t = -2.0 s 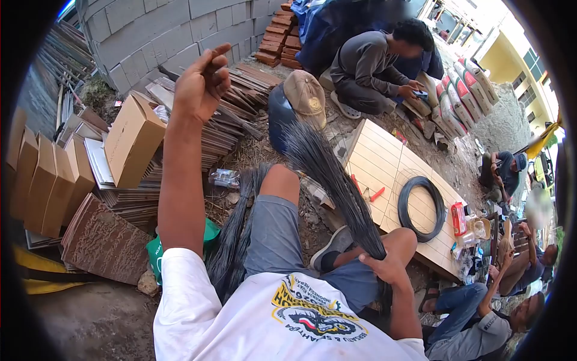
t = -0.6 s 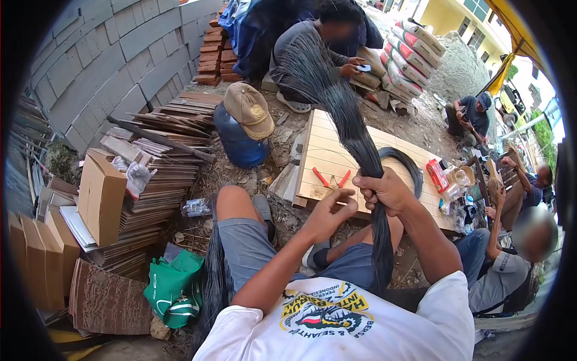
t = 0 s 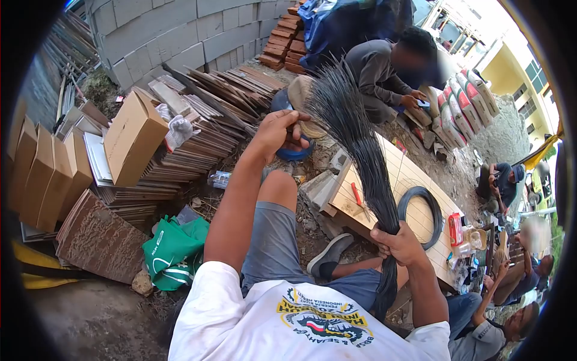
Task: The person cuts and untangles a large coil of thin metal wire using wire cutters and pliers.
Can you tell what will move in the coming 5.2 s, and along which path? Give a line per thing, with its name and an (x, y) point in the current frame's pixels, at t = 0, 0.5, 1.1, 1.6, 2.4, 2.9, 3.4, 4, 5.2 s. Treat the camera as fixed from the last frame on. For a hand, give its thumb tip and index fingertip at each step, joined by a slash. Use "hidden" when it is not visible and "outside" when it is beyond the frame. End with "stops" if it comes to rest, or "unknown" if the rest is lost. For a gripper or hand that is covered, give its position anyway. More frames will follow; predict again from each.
bundle of cut dark wire: (380, 199) (354, 205) (331, 203) (326, 206) (303, 229) (310, 242) (381, 254) (458, 272) (307, 267)
left hand: (294, 112)/(307, 120) (274, 151)/(282, 152) (281, 155)/(321, 156) (278, 153)/(310, 145) (275, 163)/(276, 155) (273, 149)/(286, 148) (407, 95)/(431, 107) unknown
right hand: (372, 232)/(378, 235) (351, 240)/(356, 244) (336, 249)/(343, 252) (330, 248)/(337, 252) (305, 250)/(312, 252) (305, 262)/(313, 255) (355, 292)/(355, 277) (409, 320)/(420, 302) (339, 291)/(346, 278)

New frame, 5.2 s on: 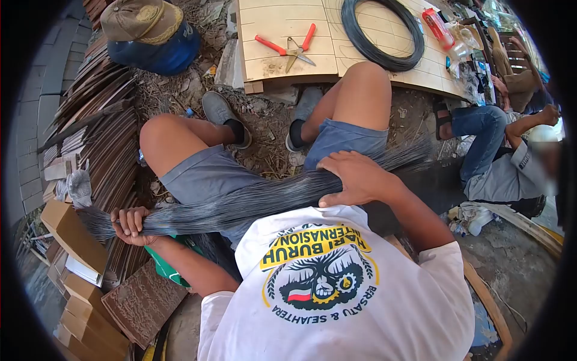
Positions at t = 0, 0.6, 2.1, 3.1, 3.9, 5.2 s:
bundle of cut dark wire: (261, 200) (265, 200) (268, 200) (276, 195) (258, 199) (260, 196)
left hand: (114, 225)/(114, 220) (118, 231)/(115, 223) (122, 228)/(119, 219) (121, 224)/(120, 214) (122, 223)/(120, 214) (105, 201)/(105, 194)
right hand: (325, 196)/(325, 169) (317, 145)/(314, 142) (336, 153)/(334, 151) (373, 104)/(364, 105) (319, 104)/(313, 92) (213, 177)/(213, 166)

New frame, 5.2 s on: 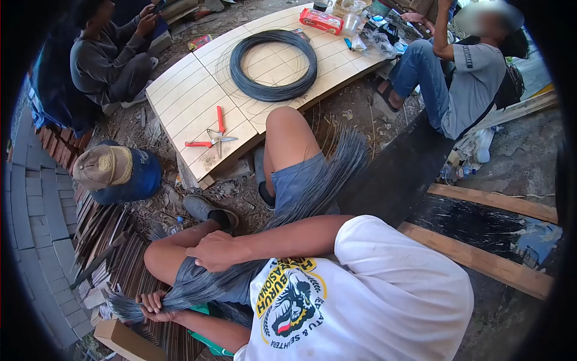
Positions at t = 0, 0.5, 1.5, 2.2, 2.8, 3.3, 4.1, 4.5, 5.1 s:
bundle of cut dark wire: (248, 262) (239, 263) (256, 251) (262, 242) (262, 229) (268, 223) (277, 214) stops
left hand: (139, 306)/(138, 301) (142, 308)/(141, 302) (138, 297)/(142, 297) (140, 314)/(149, 317) (174, 330)/(186, 320) unknown
right hand: (201, 264)/(199, 256) (225, 251)/(224, 247) (288, 252)/(264, 219) (293, 215)/(290, 212) (287, 216)/(276, 207) unknown

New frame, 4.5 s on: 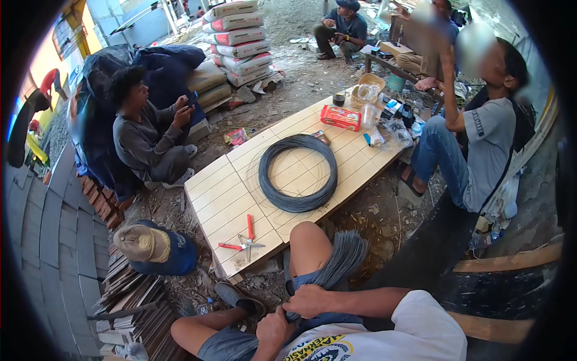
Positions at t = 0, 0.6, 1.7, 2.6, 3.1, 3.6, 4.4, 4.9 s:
bundle of cut dark wire: (292, 314) (293, 316) (305, 306) (317, 303) (332, 302) (315, 292) (325, 289) (331, 290)
left hand: (295, 323)/(280, 315) (304, 326)/(292, 324) (315, 316)/(303, 314) (332, 314)/(315, 317) (343, 312)/(322, 309) (329, 297)/(314, 290) (341, 275)/(331, 271) (345, 292)/(337, 283)
right hand: (301, 313)/(294, 307) (305, 318)/(295, 308) (335, 271)/(330, 261) (353, 252)/(340, 244) (356, 250)/(354, 244) (345, 245)/(346, 239) (355, 232)/(358, 227) (365, 251)/(356, 240)

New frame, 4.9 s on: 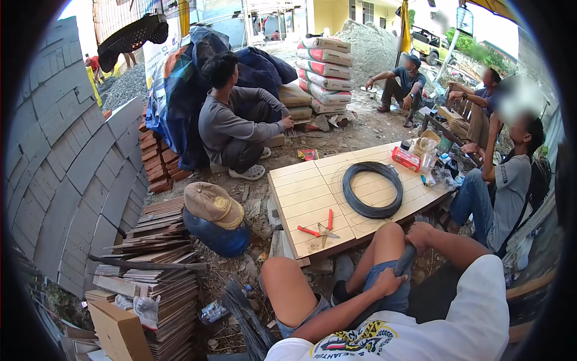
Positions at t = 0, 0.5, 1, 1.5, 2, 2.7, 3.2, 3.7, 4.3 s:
bundle of cut dark wire: (389, 282) (385, 272) (387, 270) (379, 267) (382, 267) (383, 269) (379, 265) (383, 267) (385, 268)
left hand: (407, 276)/(397, 274) (404, 265)/(395, 270) (398, 269)/(387, 270) (393, 265)/(383, 266) (399, 265)/(390, 269) (391, 274)/(378, 267) (391, 269)/(381, 273) (395, 269)/(386, 275) (396, 272)/(392, 271)
right hand: (421, 251)/(415, 242) (432, 222)/(450, 199) (416, 192)/(408, 205) (391, 205)/(393, 208) (399, 203)/(400, 207) (387, 205)/(392, 209) (396, 192)/(398, 199) (397, 190)/(400, 200) (391, 192)/(393, 202)

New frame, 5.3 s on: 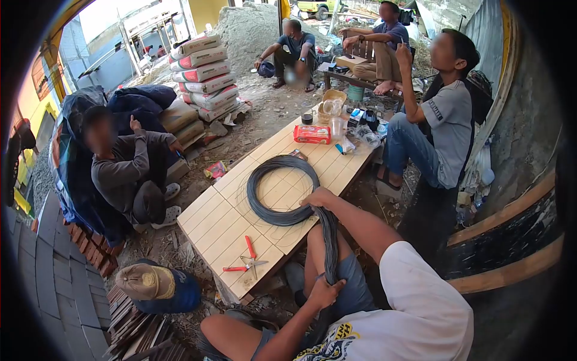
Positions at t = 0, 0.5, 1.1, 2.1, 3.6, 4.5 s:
bundle of cut dark wire: (331, 278) (327, 275) (324, 280) (328, 278) (349, 274) (321, 281)
left hand: (345, 281)/(336, 288) (342, 279)/(333, 285) (340, 280)/(332, 286) (342, 279)/(334, 287) (361, 276)/(359, 273) (336, 278)/(332, 276)
right hand: (298, 203)/(314, 198) (301, 181)/(308, 195) (302, 179)/(309, 191) (309, 222)/(313, 221) (316, 210)/(325, 218) (304, 191)/(307, 205)

